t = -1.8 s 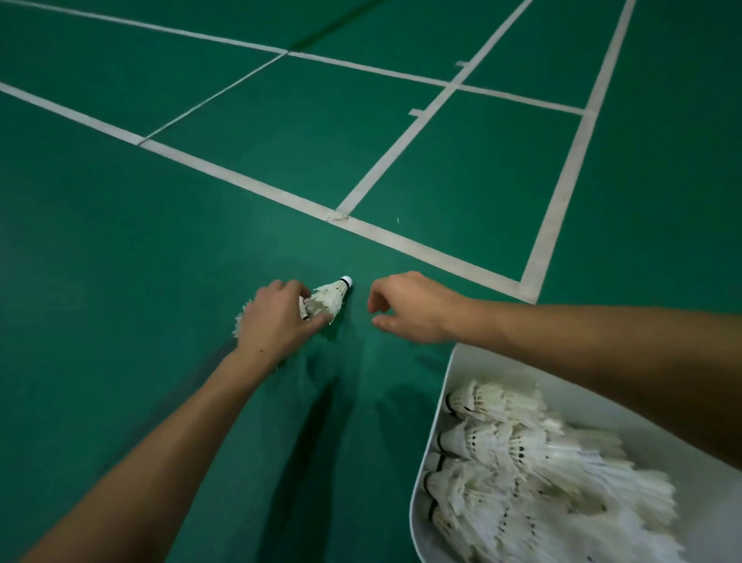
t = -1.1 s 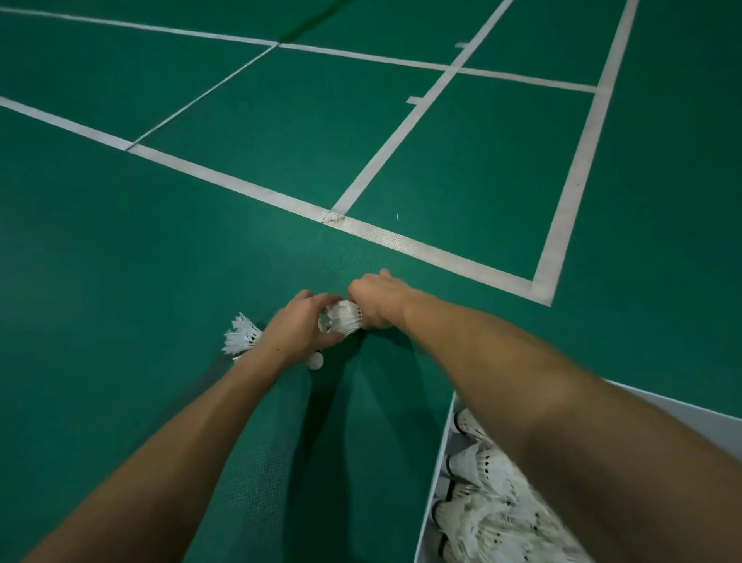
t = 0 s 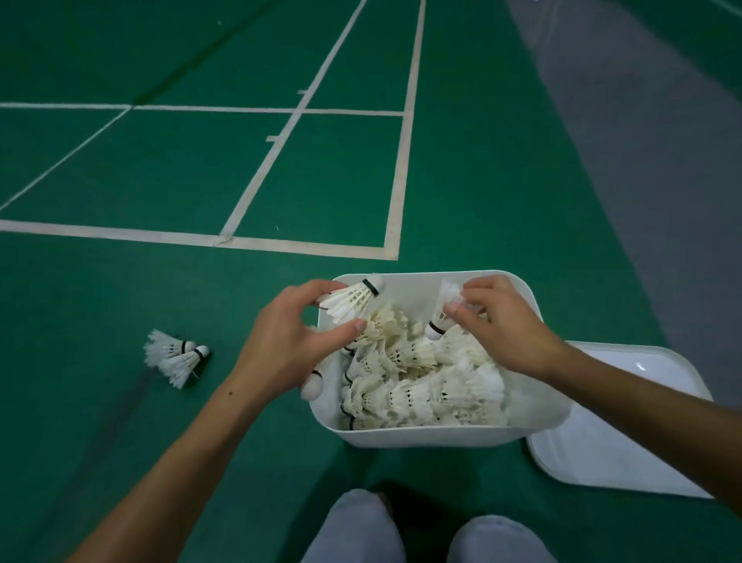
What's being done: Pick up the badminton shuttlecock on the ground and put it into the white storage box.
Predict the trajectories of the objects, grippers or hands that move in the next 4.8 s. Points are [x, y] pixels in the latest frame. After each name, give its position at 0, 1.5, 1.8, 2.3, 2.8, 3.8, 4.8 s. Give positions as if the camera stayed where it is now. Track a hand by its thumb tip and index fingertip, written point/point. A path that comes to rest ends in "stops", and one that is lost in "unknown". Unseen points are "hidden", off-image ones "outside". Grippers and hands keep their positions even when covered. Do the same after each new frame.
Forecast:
white feather shuttlecock: [351, 300] [394, 314] [444, 300] [409, 314] [421, 306] hidden hidden
white feather shuttlecock: [313, 382] [364, 391] [356, 384] [354, 385] [379, 379] [431, 314] hidden
left hand: [363, 323]/[348, 293] [403, 332]/[386, 312] [400, 335]/[380, 293] [396, 342]/[382, 303] [426, 332]/[407, 326] [409, 330]/[399, 301] [248, 368]/[243, 371]
right hand: [447, 307]/[452, 327] [413, 321]/[412, 322] [459, 299]/[461, 302] [420, 320]/[419, 324] [401, 364]/[399, 354] [439, 318]/[442, 325] [320, 353]/[318, 345]

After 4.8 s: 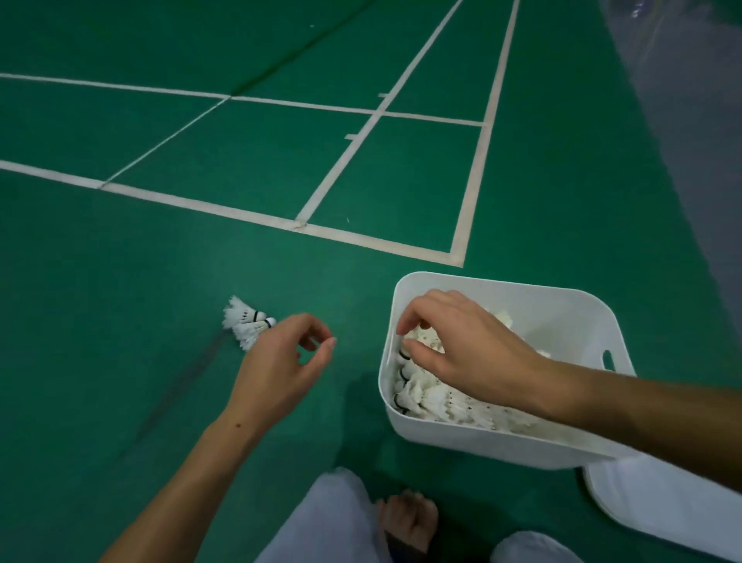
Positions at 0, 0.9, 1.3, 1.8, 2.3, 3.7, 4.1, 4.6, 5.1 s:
white feather shuttlecock: [242, 313] [234, 310] [240, 296] [380, 254] [479, 314] [491, 322] [507, 342] [564, 328] [521, 328]
white feather shuttlecock: [252, 332] [247, 339] [268, 319] [457, 322] [551, 321] [509, 331] hidden hidden hidden
left hand: [329, 342]/[326, 343] [226, 315]/[226, 308] [229, 299]/[228, 294] [364, 249]/[368, 240] [489, 293]/[496, 279] [475, 325]/[477, 325] [501, 334]/[498, 331] [476, 331]/[478, 299] [461, 346]/[466, 312]
right hand: [405, 338]/[402, 331] [258, 334]/[231, 328] [266, 318]/[272, 302] [440, 298]/[477, 298] [586, 318]/[591, 336] [517, 336]/[522, 327] [506, 343]/[503, 328] [583, 318]/[591, 328] [530, 328]/[533, 335]

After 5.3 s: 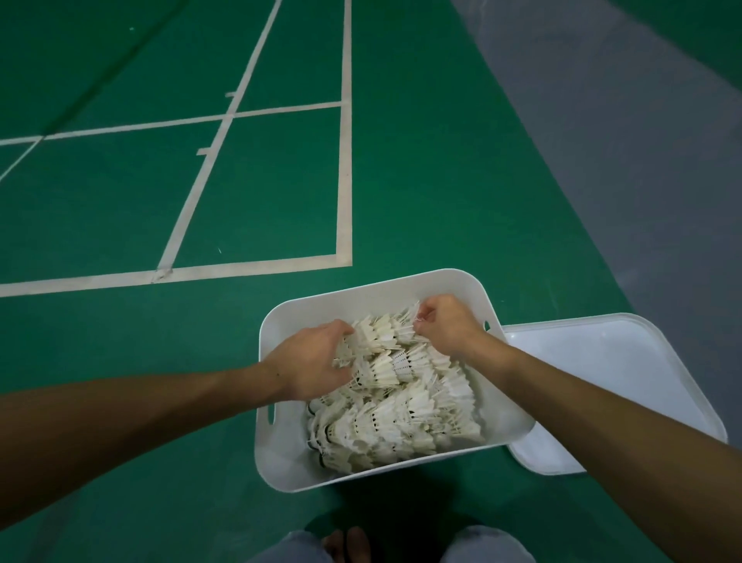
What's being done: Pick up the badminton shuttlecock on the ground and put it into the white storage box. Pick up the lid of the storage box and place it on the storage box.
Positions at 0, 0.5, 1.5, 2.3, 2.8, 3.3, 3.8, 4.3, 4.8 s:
white storage box lid: [610, 392] [610, 392] [587, 390] [644, 232] [380, 336] [380, 373] stops
left hand: [351, 365]/[350, 325] [426, 370]/[429, 339] [581, 408]/[504, 379] [450, 240]/[459, 206] [263, 373]/[250, 324] [287, 421]/[275, 379] [280, 411]/[250, 376] [305, 413]/[273, 377] [360, 384]/[327, 332]
right hand: [414, 325]/[415, 329] [495, 315]/[481, 302] [636, 381]/[684, 367] outside [512, 343]/[491, 301] [477, 383]/[482, 334] [492, 367]/[493, 326] [480, 377]/[478, 336] [423, 371]/[433, 311]

